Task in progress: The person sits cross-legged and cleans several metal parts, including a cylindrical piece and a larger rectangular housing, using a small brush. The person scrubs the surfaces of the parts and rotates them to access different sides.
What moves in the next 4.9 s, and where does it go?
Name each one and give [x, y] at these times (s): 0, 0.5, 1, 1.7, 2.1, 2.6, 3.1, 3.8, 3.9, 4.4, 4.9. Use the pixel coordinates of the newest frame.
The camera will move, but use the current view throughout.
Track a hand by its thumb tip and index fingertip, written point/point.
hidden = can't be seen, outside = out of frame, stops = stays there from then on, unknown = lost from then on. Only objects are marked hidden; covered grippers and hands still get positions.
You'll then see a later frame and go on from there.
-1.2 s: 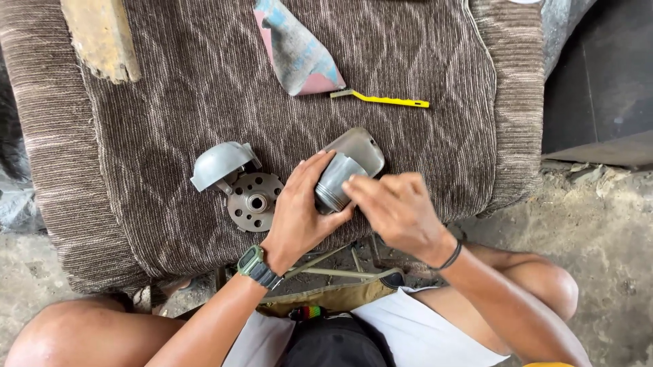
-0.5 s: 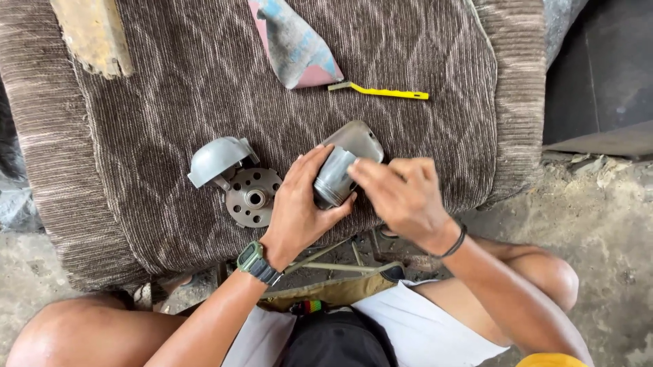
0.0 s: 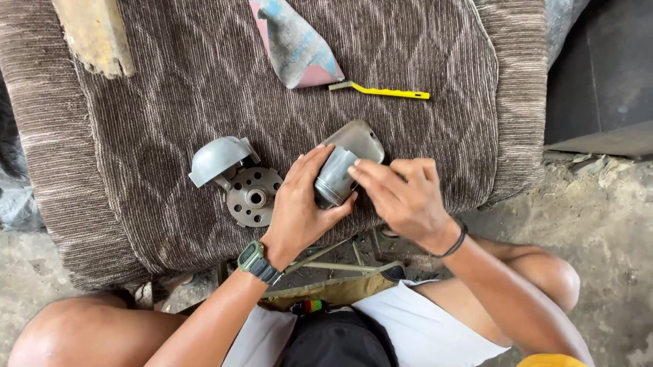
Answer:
right hand: [358, 183]/[356, 175] [359, 186]/[356, 177] [361, 185]/[354, 177] [356, 191]/[349, 182] [357, 188]/[351, 181] [358, 191]/[353, 181] [361, 188]/[353, 183] [362, 184]/[354, 177] [358, 194]/[352, 186] stops

